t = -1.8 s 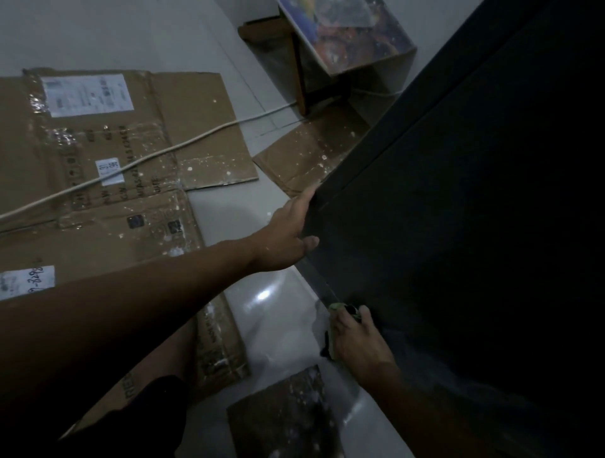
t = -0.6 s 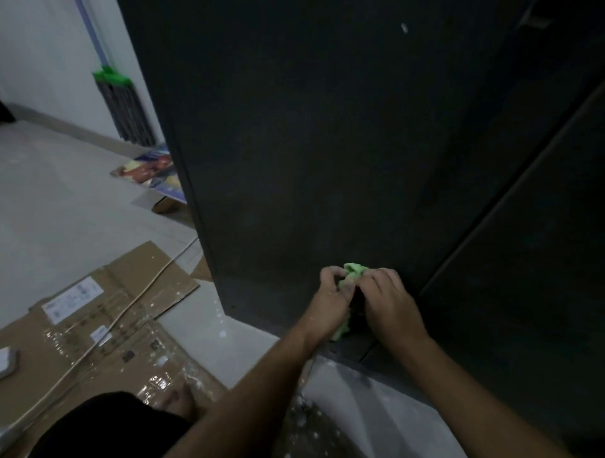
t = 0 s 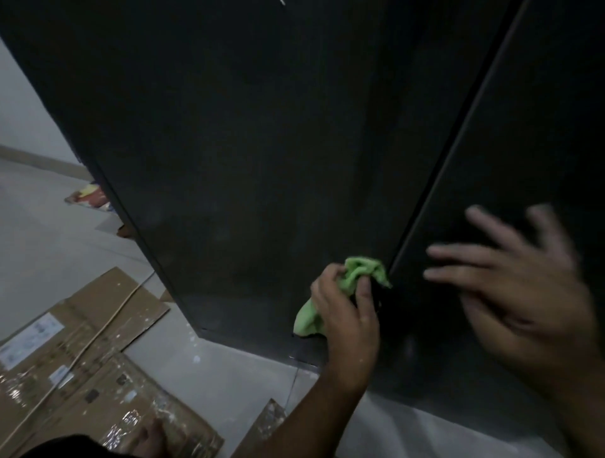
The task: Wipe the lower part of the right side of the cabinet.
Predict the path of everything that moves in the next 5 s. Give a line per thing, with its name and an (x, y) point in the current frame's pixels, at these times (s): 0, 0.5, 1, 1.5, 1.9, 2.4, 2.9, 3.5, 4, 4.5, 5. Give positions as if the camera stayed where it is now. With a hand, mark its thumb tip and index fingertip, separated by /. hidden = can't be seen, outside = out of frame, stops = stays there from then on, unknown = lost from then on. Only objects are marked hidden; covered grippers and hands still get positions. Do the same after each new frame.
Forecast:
green and dark grey cleaning rag: (342, 291) (352, 293) (281, 328) (263, 330) (335, 351) (287, 362) (318, 373) (337, 380) (334, 378) (227, 264) outside
left hand: (364, 275)/(346, 264) (371, 276)/(362, 268) (271, 320)/(263, 310) (262, 325)/(246, 317) (336, 354)/(322, 340) (273, 357)/(266, 351) (311, 370)/(310, 362) (319, 369)/(319, 363) (320, 369)/(327, 363) (225, 261)/(203, 253) outside
right hand: (462, 276)/(421, 266) (421, 272)/(429, 226) (357, 310)/(332, 273) (341, 316)/(315, 287) (355, 328)/(330, 292) (352, 345)/(321, 314) (345, 342)/(324, 315) (347, 343)/(330, 317) (348, 341)/(330, 316) (352, 277)/(338, 228) (538, 87)/outside

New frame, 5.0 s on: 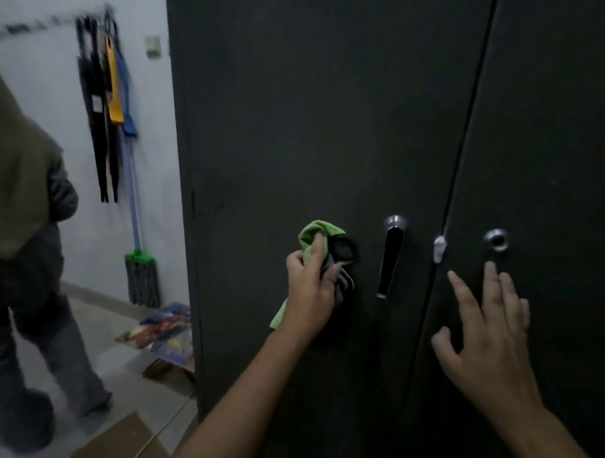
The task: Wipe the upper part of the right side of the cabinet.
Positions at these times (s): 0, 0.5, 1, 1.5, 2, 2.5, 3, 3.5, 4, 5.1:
green and dark grey cleaning rag: (320, 260) (340, 277) (346, 145) (450, 140) (563, 189) (469, 99) (373, 79) outside outside outside
left hand: (332, 266)/(319, 232) (327, 295)/(339, 255) (365, 138)/(346, 107) (484, 131)/(477, 95) (581, 208)/outside (464, 99)/(480, 26) (362, 77)/(388, 17) outside outside outside
right hand: (444, 334)/(452, 278) (495, 283)/(488, 222) (521, 226)/(551, 148) (581, 221)/outside outside outside (538, 144)/(514, 79) outside outside outside

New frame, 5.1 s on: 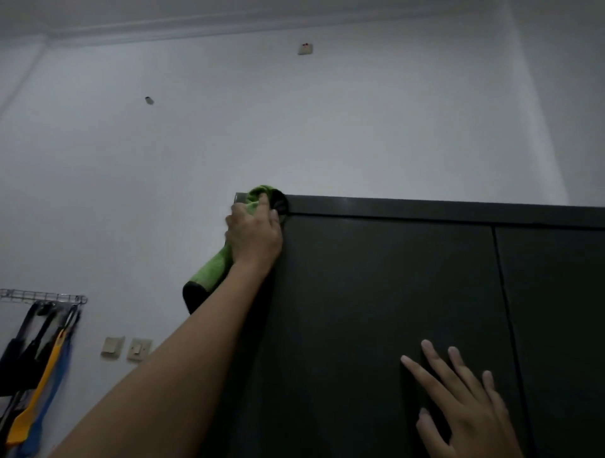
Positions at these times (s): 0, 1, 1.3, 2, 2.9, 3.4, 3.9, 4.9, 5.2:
green and dark grey cleaning rag: (238, 238) (297, 265) (425, 302) (344, 256) (454, 331) (520, 341) (568, 275) outside outside
left hand: (272, 211)/(259, 195) (328, 237)/(319, 216) (441, 301)/(447, 279) (307, 299)/(313, 269) (384, 327)/(386, 291) (457, 333)/(456, 293) (527, 295)/(511, 248) outside/(590, 264) outside/(602, 272)
right hand: (419, 431)/(396, 358) (436, 385)/(420, 319) (411, 357)/(452, 279) (346, 234)/(337, 195) (451, 306)/(439, 269) (516, 316)/(500, 278) (565, 240)/(562, 203) outside outside

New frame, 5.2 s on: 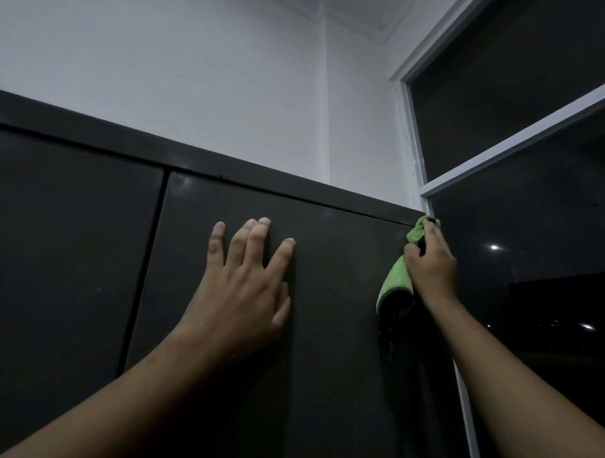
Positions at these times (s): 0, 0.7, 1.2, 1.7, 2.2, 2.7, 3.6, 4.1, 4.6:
green and dark grey cleaning rag: (405, 271) outside outside (105, 429) outside outside hidden outside outside
left hand: (284, 288)/(278, 243) (168, 435)/(205, 354) outside outside outside unknown
right hand: (415, 245)/(427, 220) (306, 437)/(307, 363) outside/(218, 391) (130, 352)/(164, 283) outside outside outside outside outside

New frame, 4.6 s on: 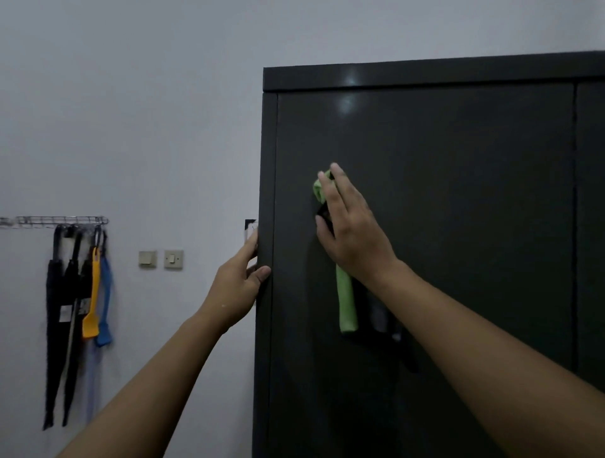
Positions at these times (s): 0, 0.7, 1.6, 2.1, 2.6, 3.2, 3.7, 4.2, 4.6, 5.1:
green and dark grey cleaning rag: (344, 257) (337, 317) (330, 410) outside outside (412, 422) outside outside outside outside
left hand: (264, 265)/(266, 223) (259, 302)/(263, 261) (251, 365)/(262, 329) (250, 439)/(256, 404) outside (352, 392)/(352, 355) (362, 418)/(369, 396) outside outside outside
right hand: (323, 217)/(325, 178) (293, 295)/(274, 287) (291, 384)/(266, 360) outside (379, 433)/(381, 377) (398, 398)/(388, 366) outside/(403, 424) (527, 444)/(505, 413) outside outside

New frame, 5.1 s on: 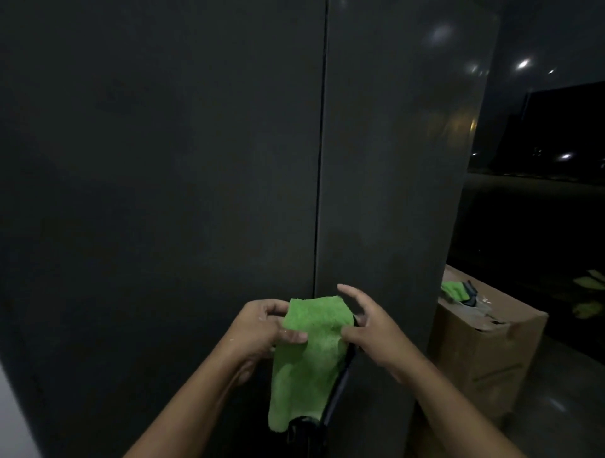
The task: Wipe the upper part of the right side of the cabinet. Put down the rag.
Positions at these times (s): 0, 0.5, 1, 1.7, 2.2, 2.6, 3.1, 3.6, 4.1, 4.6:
green and dark grey cleaning rag: (312, 359) (318, 352) (332, 359) (339, 359) (354, 364) (377, 360) (404, 327) (452, 289) (479, 293) (483, 292)
left hand: (309, 340)/(304, 316) (315, 311)/(306, 304) (319, 348)/(307, 299) (320, 313)/(317, 320) (337, 308)/(339, 316) (364, 348)/(357, 324) (392, 297)/(390, 305) (453, 281)/(445, 265) (465, 293)/(471, 283) (477, 293)/(467, 286)
right hand: (341, 335)/(335, 287) (342, 346)/(336, 309) (357, 347)/(347, 311) (351, 333)/(345, 325) (363, 345)/(362, 330) (387, 343)/(383, 327) (416, 326)/(411, 304) (460, 285)/(447, 284) (496, 293)/(488, 287) (490, 291)/(487, 284)

